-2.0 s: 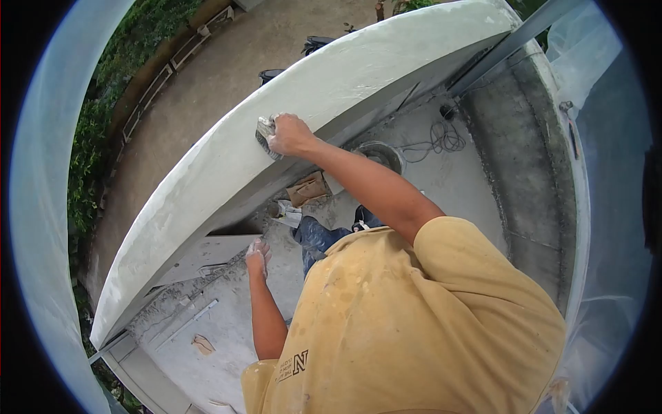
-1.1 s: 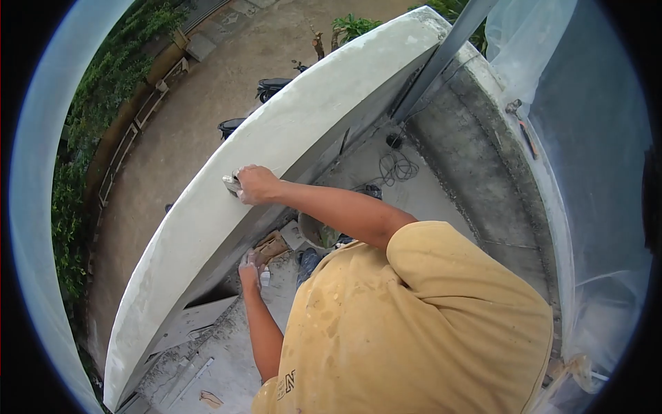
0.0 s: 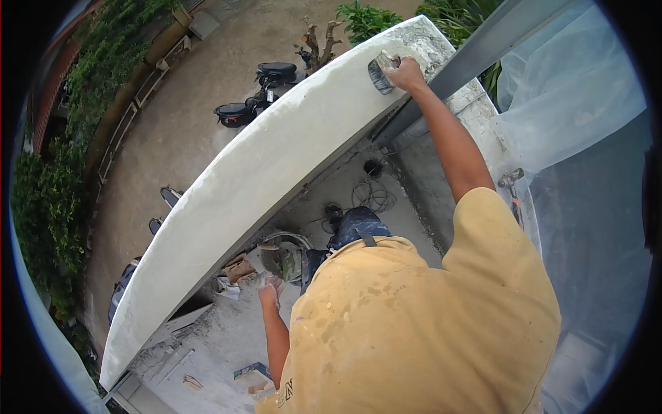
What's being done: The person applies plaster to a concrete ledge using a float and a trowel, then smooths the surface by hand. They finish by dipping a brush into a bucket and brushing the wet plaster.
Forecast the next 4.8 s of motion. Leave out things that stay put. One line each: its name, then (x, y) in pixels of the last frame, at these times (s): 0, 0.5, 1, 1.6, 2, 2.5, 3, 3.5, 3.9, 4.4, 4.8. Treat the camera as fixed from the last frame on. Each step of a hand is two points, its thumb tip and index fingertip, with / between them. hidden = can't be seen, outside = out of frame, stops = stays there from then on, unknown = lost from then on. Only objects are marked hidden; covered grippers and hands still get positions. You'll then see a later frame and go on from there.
wide paint brush: (383, 72) (312, 95) (261, 122) (413, 51) (290, 146) (252, 200) (353, 109) (155, 310) (132, 329) (228, 192) (134, 322)
left hand: (270, 277)/(271, 273) (291, 278)/(291, 275) (293, 279)/(296, 278) (292, 292)/(291, 291) (285, 300)/(288, 297) (262, 319)/(265, 316) (269, 300)/(270, 296) (253, 340)/(253, 337) (269, 375)/(270, 371) (221, 351)/(222, 346) (248, 353)/(250, 347)
right hand: (387, 70)/(393, 63) (323, 95)/(326, 82) (273, 130)/(272, 123) (415, 58)/(423, 54) (300, 155)/(298, 146) (255, 203)/(261, 184) (355, 117)/(358, 98) (161, 315)/(158, 308) (139, 335)/(137, 329) (225, 203)/(236, 187) (141, 326)/(138, 320)

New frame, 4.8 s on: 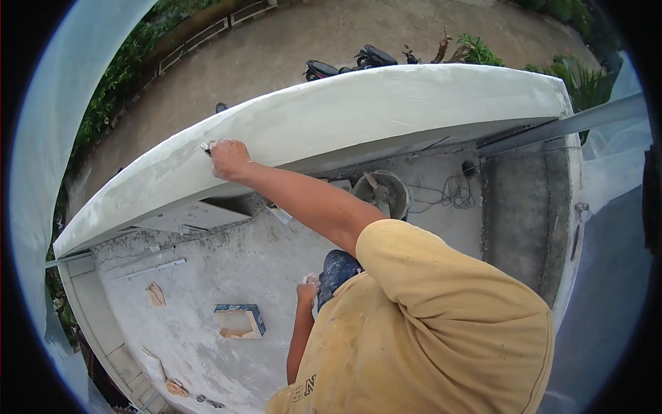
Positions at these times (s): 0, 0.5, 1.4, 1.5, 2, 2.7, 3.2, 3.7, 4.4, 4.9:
wide paint brush: (209, 149) (462, 77) (240, 119) (256, 122) (230, 141) (154, 180) (303, 130) (554, 105) (383, 162) (497, 147)
left hand: (312, 276)/(314, 271) (306, 275)/(308, 270) (302, 293)/(305, 290) (310, 290)/(312, 288) (298, 271)/(299, 267) (256, 279)/(260, 276) (337, 293)/(338, 291) (343, 244)/(343, 240) (264, 242)/(262, 240) (287, 238)/(282, 235)
right hand: (219, 160)/(217, 151) (459, 78)/(465, 73) (235, 114)/(238, 102) (255, 117)/(255, 106) (227, 137)/(232, 119) (159, 176)/(152, 169) (317, 110)/(303, 126) (557, 112)/(558, 105) (391, 172)/(395, 157) (486, 142)/(495, 138)

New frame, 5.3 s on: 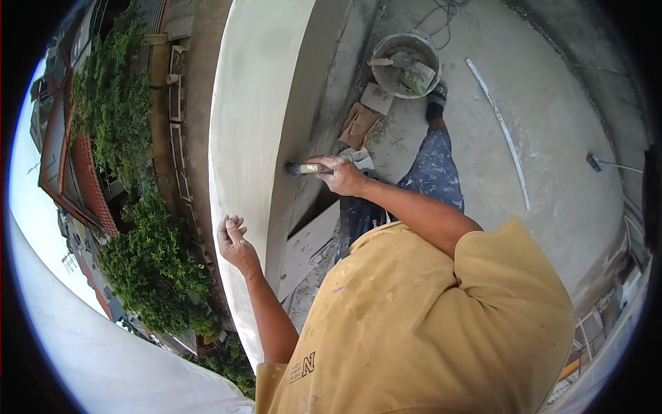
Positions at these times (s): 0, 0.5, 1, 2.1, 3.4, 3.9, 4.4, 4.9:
wide paint brush: (305, 169) (299, 164) (311, 160) (302, 155) (292, 233) (292, 229) (288, 232) (285, 231)
left hand: (229, 222)/(229, 215) (236, 248)/(227, 245) (232, 248)/(225, 247) (232, 247)/(226, 248) (234, 251)/(227, 245) (240, 258)/(230, 252) stops
right hand: (319, 168)/(309, 155) (307, 177)/(303, 161) (310, 170)/(318, 154) (302, 157)/(311, 147) (293, 236)/(302, 218) (292, 231)/(302, 219) (283, 233)/(291, 225) (282, 234)/(288, 224)

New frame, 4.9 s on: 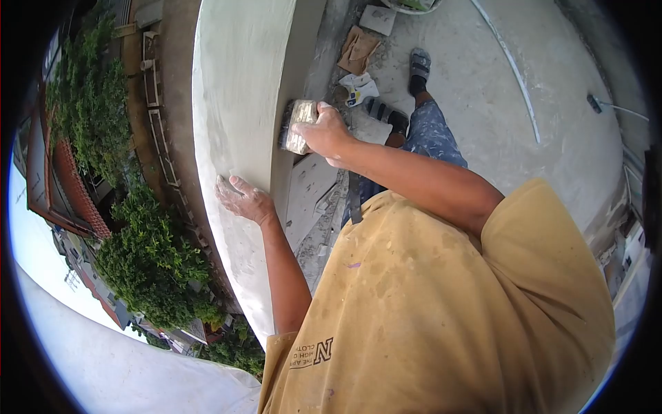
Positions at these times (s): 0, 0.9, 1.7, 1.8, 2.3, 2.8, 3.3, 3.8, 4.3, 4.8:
wide paint brush: (298, 125) (299, 156) (332, 8) (314, 86) outside hidden hidden outside outside outside
left hand: (234, 177)/(219, 177) (234, 179)/(222, 177) (233, 179)/(221, 178) (234, 178)/(221, 179) (247, 185)/(228, 184) (334, 96)/(340, 118) (339, 41)/(349, 63) (370, 43)/(370, 63) (432, 47)/(412, 75) outside
right hand: (294, 128)/(300, 117) (303, 157)/(309, 143) (330, 10)/(350, 5) (316, 87)/(331, 72) outside unknown

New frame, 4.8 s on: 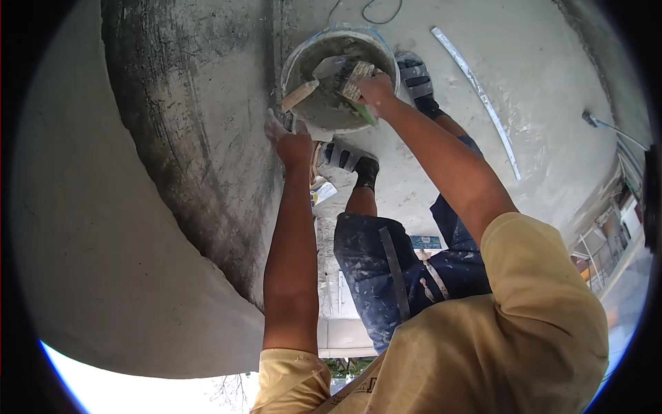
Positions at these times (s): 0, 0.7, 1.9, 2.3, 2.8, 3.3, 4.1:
wide paint brush: (356, 80) (342, 81) (254, 355) (120, 292) hidden hidden (144, 302)
left hand: (302, 124)/(275, 117) (366, 232)/(354, 220) (321, 326)/(314, 315) (315, 336)/(312, 325) (311, 322)/(310, 311) unknown
right hand: (354, 77)/(355, 71) (341, 79)/(347, 73) (258, 364)/(249, 340) (134, 314)/(124, 270) unknown

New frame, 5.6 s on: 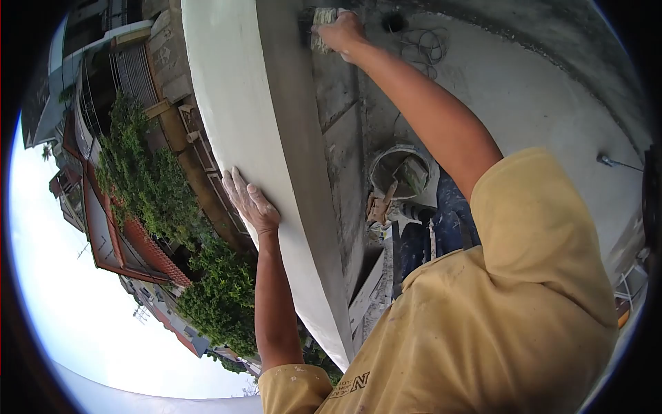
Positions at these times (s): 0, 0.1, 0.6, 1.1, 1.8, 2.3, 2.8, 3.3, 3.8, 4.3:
wide paint brush: (321, 28) (326, 117) outside outside (317, 24) outside (306, 83) (324, 180) (322, 201) (303, 129)
right hand: (313, 31)/(328, 29) (324, 118)/(339, 100) outside outside (321, 16)/outside (296, 4)/outside (316, 82)/(305, 69) (330, 164)/(317, 153) (319, 188)/(320, 173) (301, 130)/(308, 121)

